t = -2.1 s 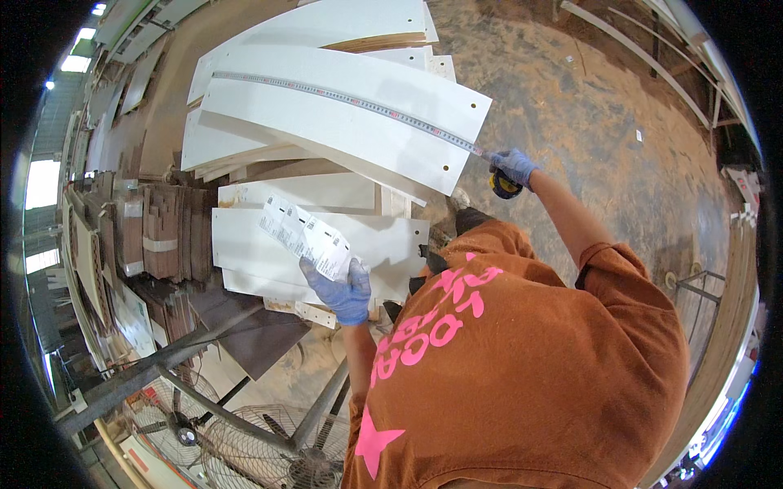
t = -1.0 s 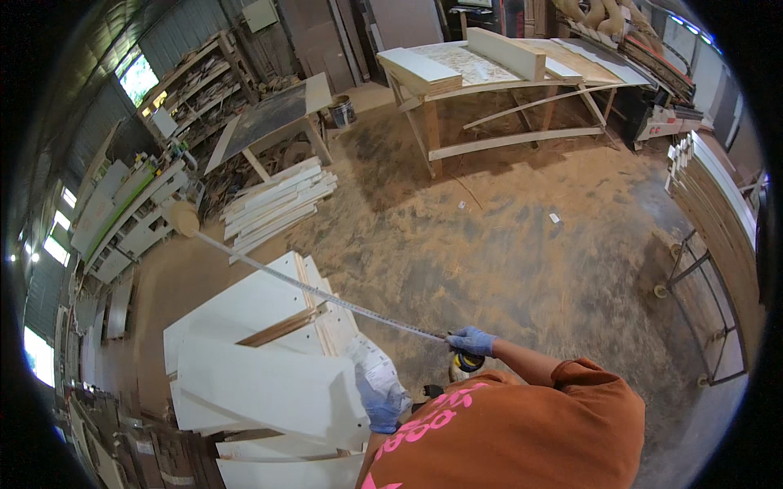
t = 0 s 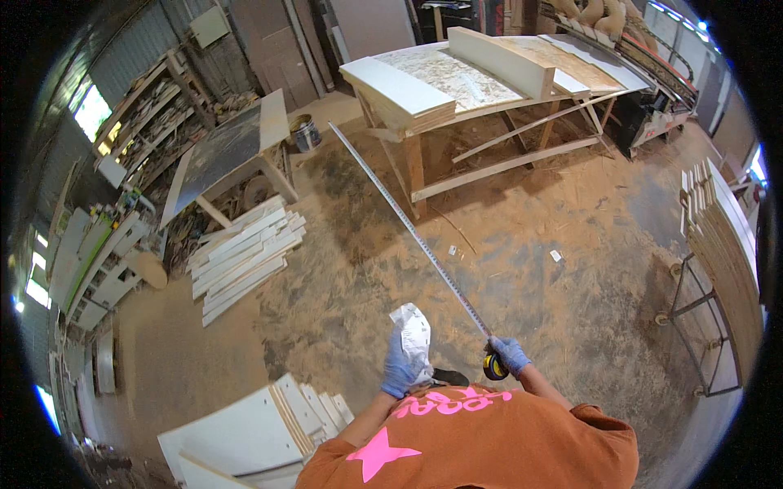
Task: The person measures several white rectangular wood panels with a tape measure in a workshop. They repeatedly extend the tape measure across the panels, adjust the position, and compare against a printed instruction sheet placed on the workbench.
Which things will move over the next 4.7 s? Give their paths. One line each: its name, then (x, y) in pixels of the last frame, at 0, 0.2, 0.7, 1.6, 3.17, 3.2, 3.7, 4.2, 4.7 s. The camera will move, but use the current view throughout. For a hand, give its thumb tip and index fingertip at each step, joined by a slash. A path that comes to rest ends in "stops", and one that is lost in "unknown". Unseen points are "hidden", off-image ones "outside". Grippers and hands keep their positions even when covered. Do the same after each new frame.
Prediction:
yellow and black tape measure: (494, 366) (488, 326) (478, 187) (445, 120) (448, 129) stops
printed white paper strip: (414, 339) (400, 289) (397, 176) (365, 104) (393, 108) stops
left hand: (423, 349)/(401, 323) (411, 299)/(390, 269) (407, 179)/(386, 165) (371, 105)/(361, 99) (394, 112)/(392, 103) stops
right hand: (491, 339)/(486, 349) (487, 298)/(481, 310) (473, 164)/(471, 177) (438, 108)/(441, 117) (444, 118)/(445, 127) stops

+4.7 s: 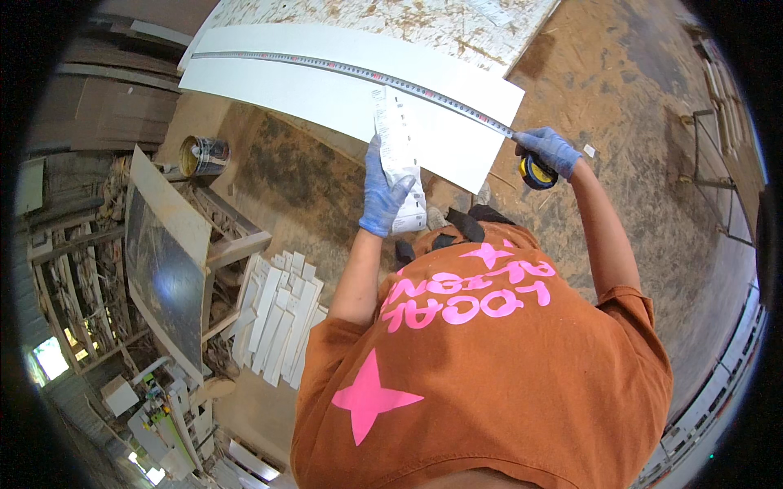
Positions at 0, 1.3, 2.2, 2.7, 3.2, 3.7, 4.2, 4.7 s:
yellow and black tape measure: (537, 170) (532, 175) (551, 131) (540, 124) (527, 111) (515, 83) stops
printed white paper strip: (399, 156) (398, 157) (387, 107) (377, 94) (378, 78) (356, 73) stops
left hand: (416, 177)/(378, 138) (414, 175)/(374, 139) (387, 107)/(342, 100) (375, 98)/(339, 89) (378, 86)/(344, 73) (351, 72)/(320, 65) stops
right hand: (515, 136)/(519, 153) (511, 142)/(514, 156) (527, 105)/(530, 125) (519, 97)/(518, 116) (510, 85)/(511, 102) (491, 59)/(495, 75) stops

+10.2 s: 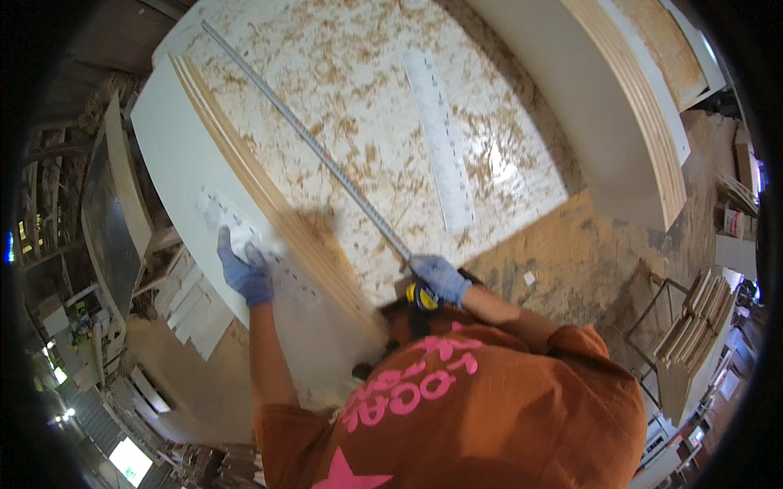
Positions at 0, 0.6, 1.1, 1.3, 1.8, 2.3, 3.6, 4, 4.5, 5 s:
yellow and black tape measure: (423, 296) (424, 296) (424, 295) (423, 294) (424, 285) (424, 306) (561, 351) (580, 331) (627, 288) (650, 262)
printed white paper strip: (251, 244) (252, 247) (251, 245) (249, 242) (252, 237) (268, 243) (584, 316) (602, 300) (650, 245) (650, 222)
left hand: (247, 246)/(224, 231) (245, 244)/(222, 228) (245, 244)/(223, 227) (247, 243)/(224, 227) (248, 237)/(225, 219) (256, 237)/(237, 217) (575, 341)/(577, 330) (595, 322)/(596, 313) (637, 275)/(641, 267) (649, 248)/(647, 234)
right hand: (411, 264)/(407, 276) (411, 262)/(407, 273) (412, 260)/(407, 272) (413, 257)/(407, 270) (416, 252)/(408, 263) (425, 272)/(415, 278) (578, 335)/(564, 330) (589, 309)/(575, 307) (636, 269)/(621, 268) (654, 241)/(639, 243)

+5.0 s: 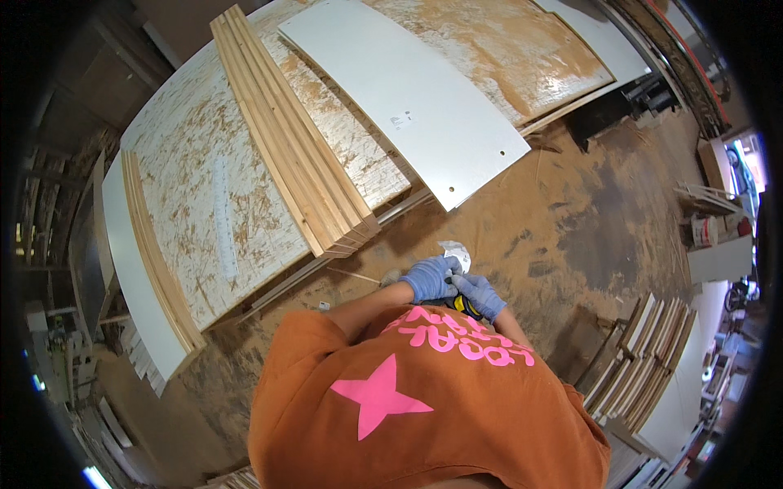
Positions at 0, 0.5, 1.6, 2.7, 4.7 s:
yellow and black tape measure: (465, 306) (500, 295) (528, 290) (491, 251) (469, 230)
printed white paper strip: (455, 257) (480, 255) (263, 264) (300, 75) (302, 72)
left hand: (457, 289)/(455, 273) (485, 284)/(477, 271) (208, 277)/(210, 257) (285, 67)/(282, 67) (295, 68)/(291, 67)
right hand: (455, 279)/(447, 286) (481, 274)/(480, 284) (500, 279)/(497, 283) (492, 217)/(482, 228) (471, 199)/(462, 211)

